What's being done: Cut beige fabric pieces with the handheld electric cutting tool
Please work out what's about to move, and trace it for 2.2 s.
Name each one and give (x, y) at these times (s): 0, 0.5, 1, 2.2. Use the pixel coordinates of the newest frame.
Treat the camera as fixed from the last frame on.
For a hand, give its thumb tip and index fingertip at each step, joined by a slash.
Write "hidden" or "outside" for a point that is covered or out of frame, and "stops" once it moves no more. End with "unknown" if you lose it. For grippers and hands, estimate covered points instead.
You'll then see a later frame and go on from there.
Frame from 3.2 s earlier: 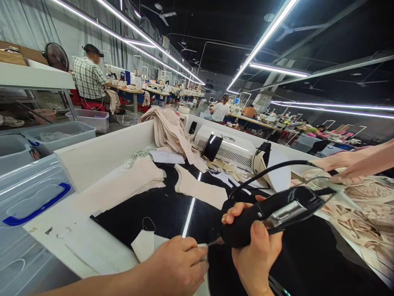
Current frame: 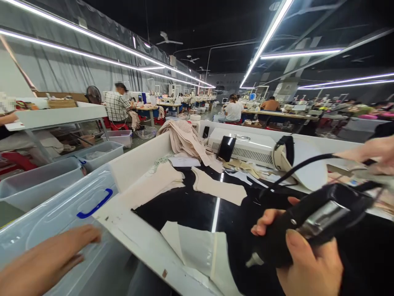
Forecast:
black handheld electric cutting tool: (311, 222) (334, 238) (335, 244) (342, 252)
right hand: (280, 222)/(289, 203) (291, 234)/(302, 224) (296, 240)/(307, 230) (300, 242)/(313, 234)

